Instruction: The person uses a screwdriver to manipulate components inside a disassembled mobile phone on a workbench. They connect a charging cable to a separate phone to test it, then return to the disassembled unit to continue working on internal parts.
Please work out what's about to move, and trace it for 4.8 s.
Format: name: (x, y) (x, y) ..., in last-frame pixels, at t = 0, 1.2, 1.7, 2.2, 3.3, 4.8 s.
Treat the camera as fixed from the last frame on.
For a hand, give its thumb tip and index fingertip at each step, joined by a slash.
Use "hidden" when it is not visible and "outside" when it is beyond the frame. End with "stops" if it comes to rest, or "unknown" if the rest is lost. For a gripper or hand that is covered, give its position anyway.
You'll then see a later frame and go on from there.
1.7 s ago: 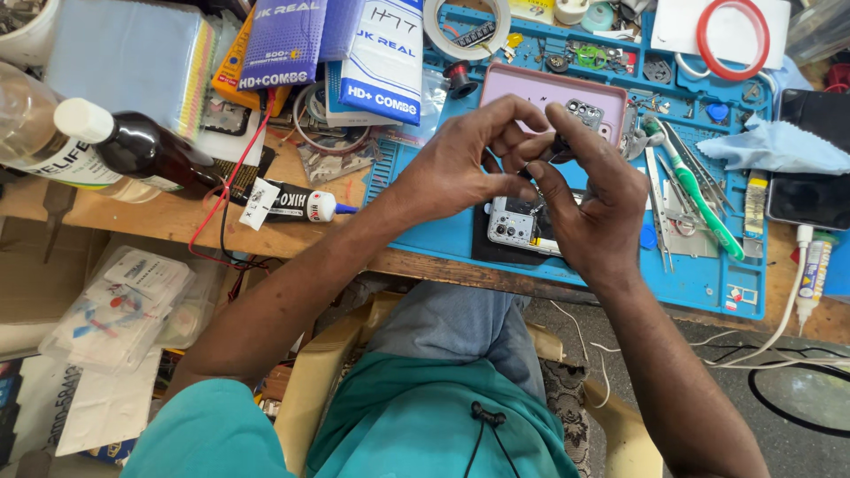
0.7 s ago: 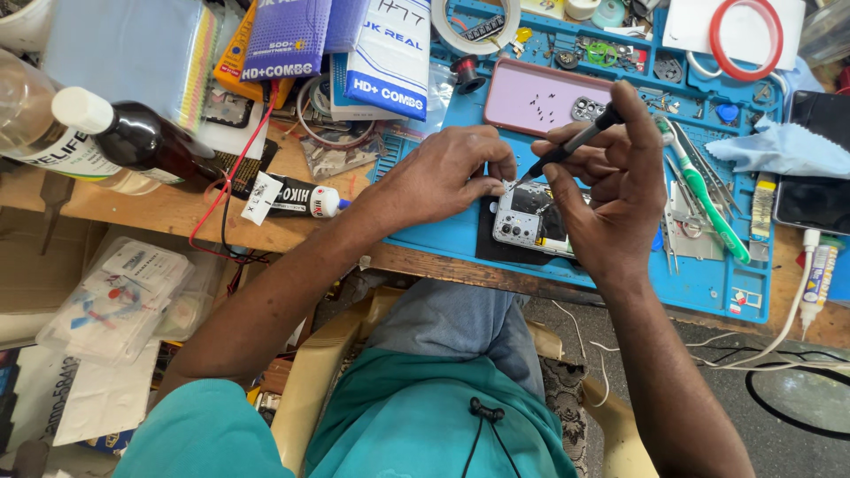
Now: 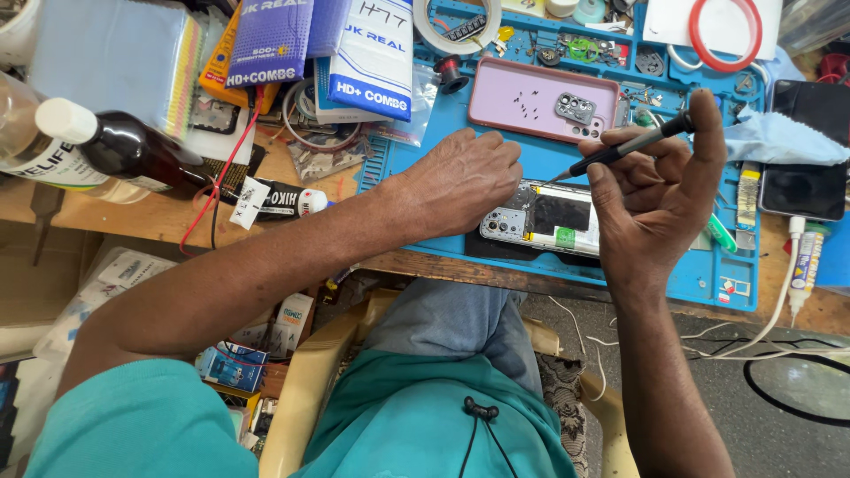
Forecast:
black and silver precision screwdriver: (624, 149) (539, 146) (538, 142) (536, 145) hidden (513, 134)
left hand: (492, 190)/(490, 186) (489, 253)/(505, 157) (490, 253)/(502, 155) (491, 255)/(505, 158) (522, 147)/(540, 98) (473, 176)/(474, 166)
right hand: (597, 171)/(696, 119) (511, 161)/(560, 107) (520, 154)/(557, 91) (506, 158)/(538, 94) unknown

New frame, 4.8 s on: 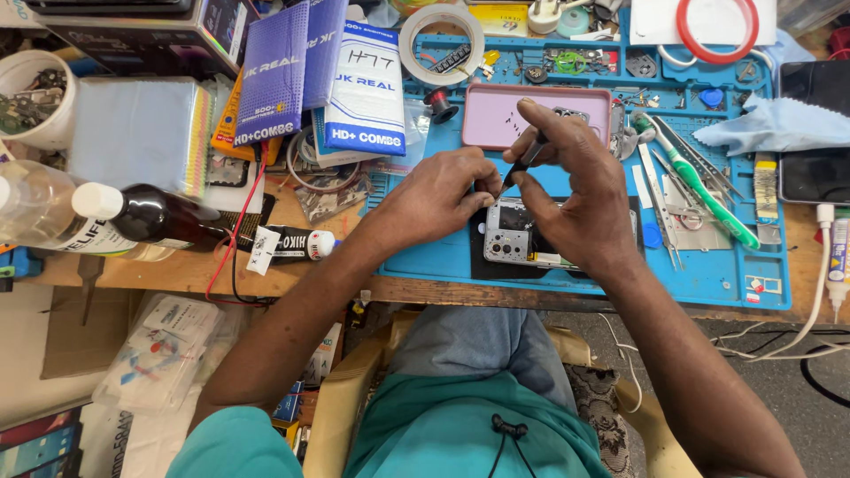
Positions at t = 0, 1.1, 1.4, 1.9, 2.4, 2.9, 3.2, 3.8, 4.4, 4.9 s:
black and silver precision screwdriver: (523, 161) (597, 168) (594, 176) (575, 180) (531, 176) (529, 177) (524, 175) (523, 178) (514, 177) (529, 152)
left hand: (489, 201)/(489, 191) (492, 195)/(492, 188) (494, 195)/(489, 185) (491, 200)/(491, 182) (490, 225)/(488, 193) (488, 226)/(488, 194) (488, 226)/(487, 196) (493, 227)/(487, 199) (491, 226)/(483, 200) (496, 195)/(488, 176)
right hand: (519, 180)/(524, 99) (571, 186)/(645, 115) (566, 194)/(645, 126) (545, 198)/(615, 134) (520, 190)/(553, 121) (518, 189)/(550, 123) (507, 189)/(532, 123) (505, 194)/(530, 138) (508, 198)/(515, 129) (518, 174)/(555, 102)

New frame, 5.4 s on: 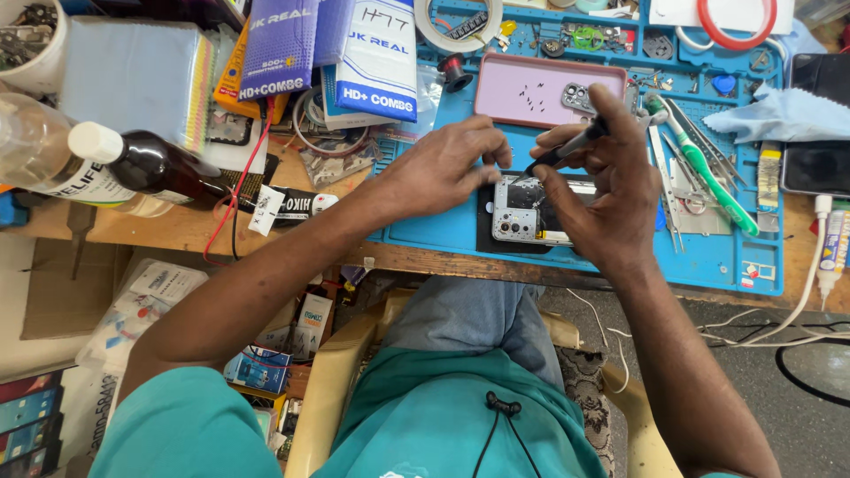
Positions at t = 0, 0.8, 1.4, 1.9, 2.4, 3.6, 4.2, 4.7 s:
black and silver precision screwdriver: (563, 151) (541, 161) (526, 169) (523, 179) (518, 176) (768, 175) (582, 175) (570, 179)
left hand: (497, 178)/(500, 160) (498, 223)/(497, 187) (497, 222)/(492, 192) (496, 220)/(491, 194) (496, 223)/(493, 194) (520, 250)/(535, 173) (505, 247)/(515, 198) (505, 246)/(516, 197)
right hand: (539, 171)/(597, 97) (517, 182)/(553, 111) (521, 190)/(531, 121) (517, 201)/(520, 134) (516, 198)/(529, 130) (712, 201)/outside (560, 189)/(620, 134) (546, 191)/(596, 136)

